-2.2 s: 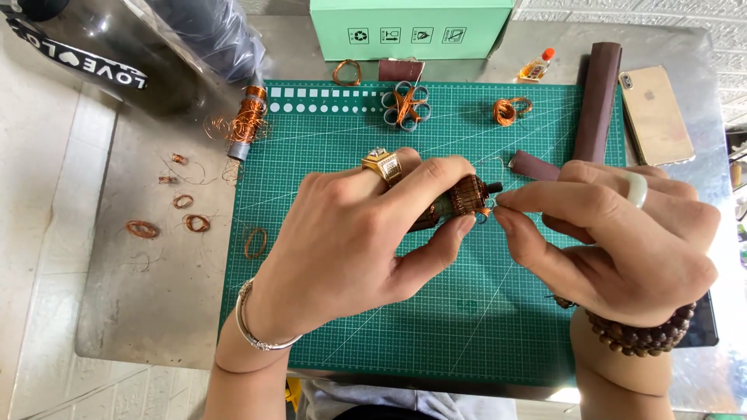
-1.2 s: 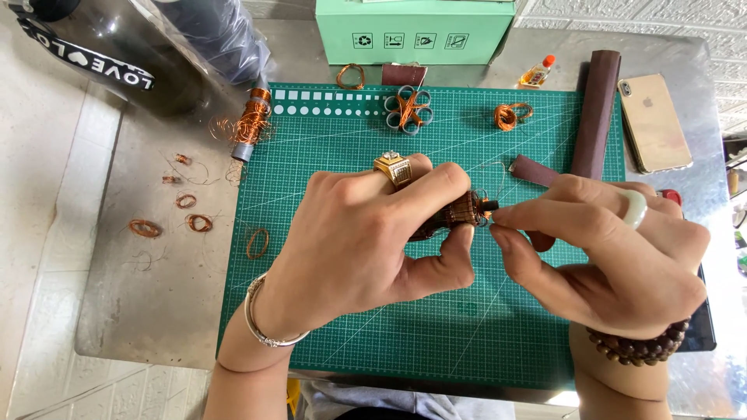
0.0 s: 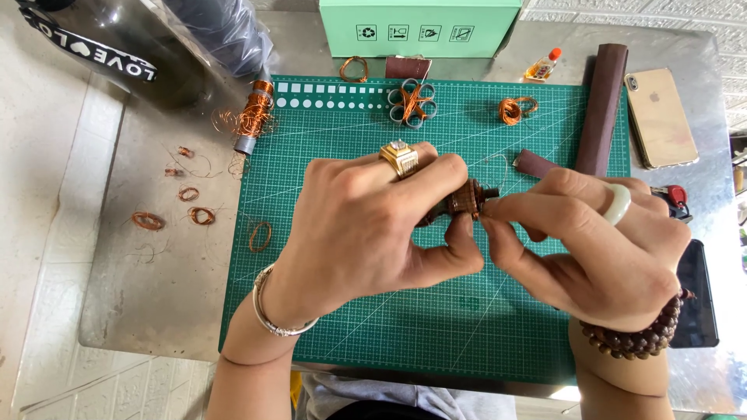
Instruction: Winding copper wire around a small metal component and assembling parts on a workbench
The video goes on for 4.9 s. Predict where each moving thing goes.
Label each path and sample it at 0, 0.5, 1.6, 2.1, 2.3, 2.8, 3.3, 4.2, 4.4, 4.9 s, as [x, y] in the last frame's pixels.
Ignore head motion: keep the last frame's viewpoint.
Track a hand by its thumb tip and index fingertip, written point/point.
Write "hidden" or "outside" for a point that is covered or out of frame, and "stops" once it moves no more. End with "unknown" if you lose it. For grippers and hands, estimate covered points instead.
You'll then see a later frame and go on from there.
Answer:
copper-wound motor armature: [452, 202] [460, 203] [458, 209] [454, 205] [453, 198] [462, 210] [461, 211] [465, 230] [463, 232] [440, 201]
thin copper wire strand: [481, 213] [494, 215] [487, 218] [486, 213] [489, 213] [484, 217] [477, 224] [482, 198] [483, 197] [461, 181]
left hand: [467, 213]/[438, 204] [469, 205]/[443, 195] [464, 214]/[440, 206] [470, 217]/[443, 206] [462, 202]/[436, 200] [473, 217]/[446, 205] [472, 226]/[450, 207] [470, 233]/[436, 229] [470, 237]/[439, 232] [456, 210]/[439, 193]
right hand: [495, 203]/[506, 214] [508, 209]/[517, 206] [494, 211]/[518, 220] [497, 213]/[507, 210] [511, 212]/[518, 213] [501, 215]/[504, 204] [492, 221]/[496, 209] [491, 189]/[497, 184] [494, 188]/[501, 180] [469, 170]/[469, 171]

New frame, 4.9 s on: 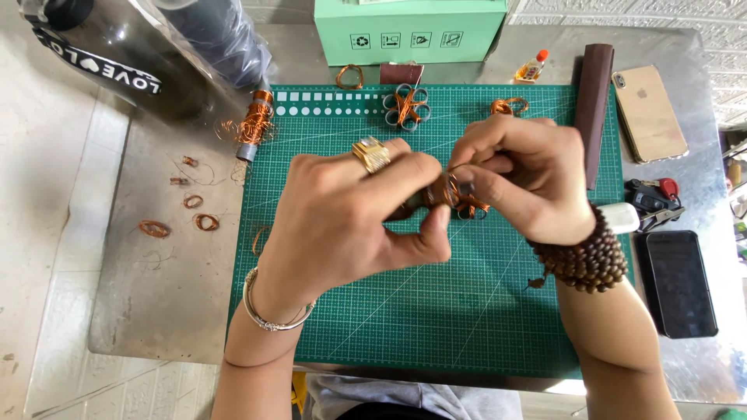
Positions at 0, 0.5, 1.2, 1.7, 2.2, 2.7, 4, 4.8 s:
copper-wound motor armature: [430, 194] [408, 163] [450, 206] [456, 204] [416, 156] [436, 182] [413, 155] [439, 208]
thin copper wire strand: [451, 176] [445, 180] [462, 188] [466, 172] [451, 166] [457, 183] [454, 171] [454, 189]
left hand: [444, 201]/[428, 187] [428, 160]/[420, 144] [453, 209]/[429, 201] [466, 209]/[446, 185] [440, 164]/[428, 138] [447, 185]/[425, 176] [442, 173]/[432, 130] [450, 214]/[433, 190]
right hand: [457, 165]/[458, 167] [459, 181]/[463, 179] [473, 180]/[479, 178] [474, 172]/[474, 170] [463, 167]/[471, 171] [468, 181]/[471, 174] [465, 173]/[474, 176] [462, 173]/[468, 174]

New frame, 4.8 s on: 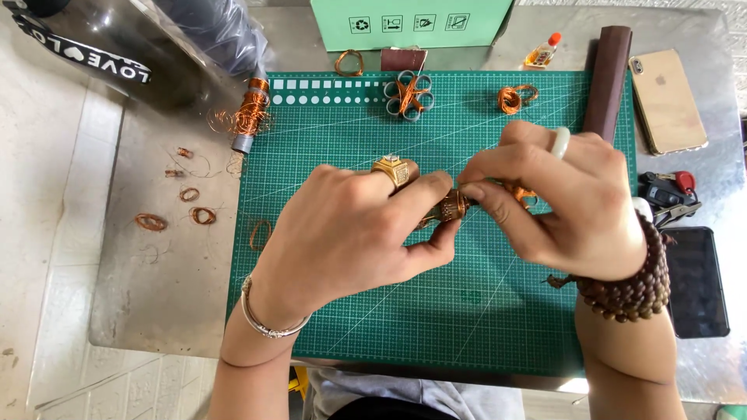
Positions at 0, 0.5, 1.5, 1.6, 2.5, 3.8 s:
copper-wound motor armature: [441, 210] [443, 224] [422, 179] [420, 177] [413, 162] [396, 165]
thin copper wire strand: [458, 190] [462, 181] [459, 174] [457, 172] [453, 159] [442, 165]
left hand: [453, 217]/[435, 191] [453, 235]/[440, 202] [443, 194]/[438, 154] [442, 190]/[437, 150] [440, 175]/[428, 139] [425, 171]/[434, 148]
right hand: [467, 173]/[473, 175] [461, 182]/[467, 181] [464, 180]/[474, 165] [467, 176]/[473, 163] [466, 164]/[460, 150] [454, 174]/[453, 157]

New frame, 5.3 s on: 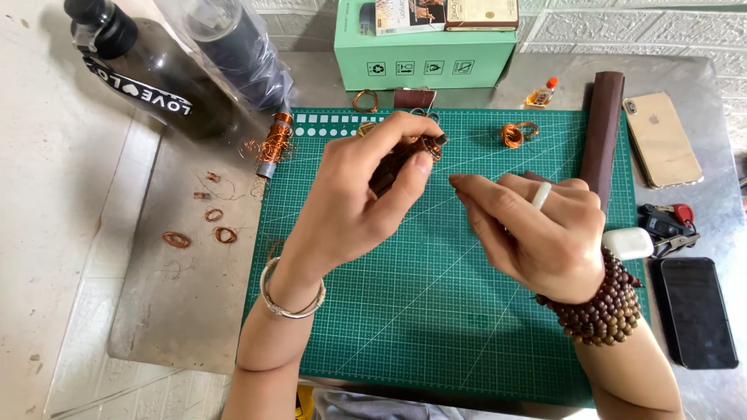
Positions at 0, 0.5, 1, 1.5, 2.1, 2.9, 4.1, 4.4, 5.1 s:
copper-wound motor armature: [404, 161] [403, 167] [433, 170] [460, 221] [481, 241] [464, 207] [423, 181] [419, 169] [441, 185]
thin copper wire strand: [447, 174] [447, 182] [456, 182] [473, 201] [469, 211] [471, 198] [467, 193] [467, 192] [474, 186]
left hand: [431, 158]/[442, 144] [432, 175]/[442, 150] [436, 183]/[441, 139] [459, 222]/[447, 206] [464, 233]/[468, 234] [454, 201]/[448, 192] [457, 202]/[447, 153] [451, 191]/[438, 141] [462, 187]/[449, 181]
right hand: [465, 191]/[457, 178] [463, 202]/[458, 184] [471, 194]/[467, 187] [483, 200]/[483, 189] [481, 197]/[474, 203] [490, 185]/[482, 194] [478, 185]/[482, 206] [486, 191]/[478, 203] [481, 184]/[490, 154]

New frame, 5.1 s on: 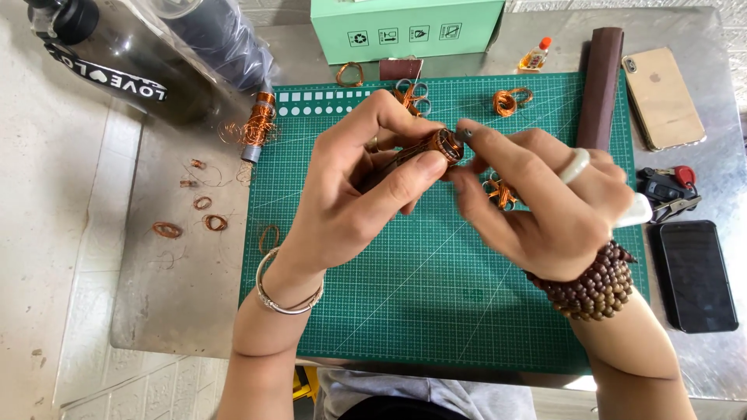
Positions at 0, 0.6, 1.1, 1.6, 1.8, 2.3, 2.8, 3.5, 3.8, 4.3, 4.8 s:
copper-wound motor armature: [414, 159] [419, 163] [415, 167] [394, 125] [409, 148] [447, 198] [452, 206] [391, 175] [400, 147] [436, 196] [444, 216]
thin copper wire strand: [455, 159] [464, 157] [467, 155] [447, 138] [452, 157] [458, 176] [453, 177] [449, 154] [439, 160] [450, 184] [452, 177]
left hand: [436, 159]/[424, 154] [447, 162]/[440, 159] [444, 169]/[443, 154] [426, 119]/[419, 110] [452, 174]/[431, 126] [459, 194]/[425, 196] [449, 210]/[437, 198] [427, 194]/[423, 146] [421, 155]/[416, 113] [437, 199]/[430, 169] [445, 215]/[419, 206]
right hand: [463, 156]/[470, 123] [470, 157]/[483, 136] [478, 154]/[487, 135] [467, 144]/[459, 149] [468, 156]/[464, 159] [476, 168]/[469, 164] [461, 167]/[459, 172] [454, 145]/[452, 164] [449, 163]/[453, 170] [464, 176]/[465, 169] [458, 169]/[465, 170]

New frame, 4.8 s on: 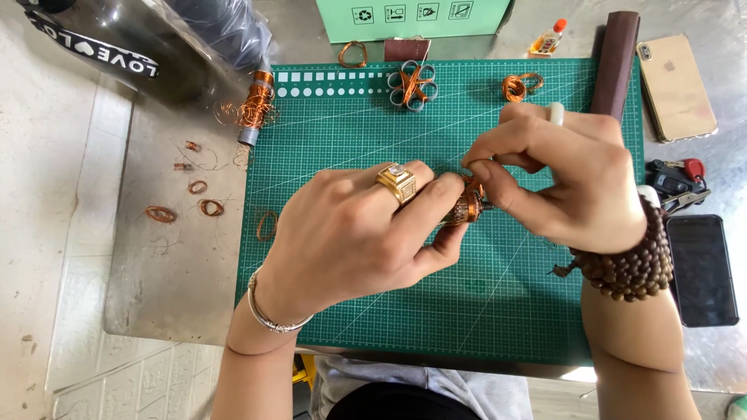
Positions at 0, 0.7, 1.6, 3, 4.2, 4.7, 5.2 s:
copper-wound motor armature: [458, 210] [424, 191] [441, 172] [444, 163] [410, 171] [400, 167] [406, 173]
thin copper wire strand: [466, 168] [452, 147] [465, 159] [470, 165] [452, 138] [445, 127] [445, 133]
left hand: [458, 208]/[432, 198] [451, 199]/[443, 152] [455, 179]/[450, 135] [457, 173]/[443, 142] [446, 183]/[431, 140] [438, 175]/[422, 143] [439, 181]/[424, 145]
right hand: [473, 160]/[479, 161] [453, 142]/[454, 148] [468, 175]/[475, 139] [482, 170]/[479, 159] [527, 133]/[512, 91] unknown

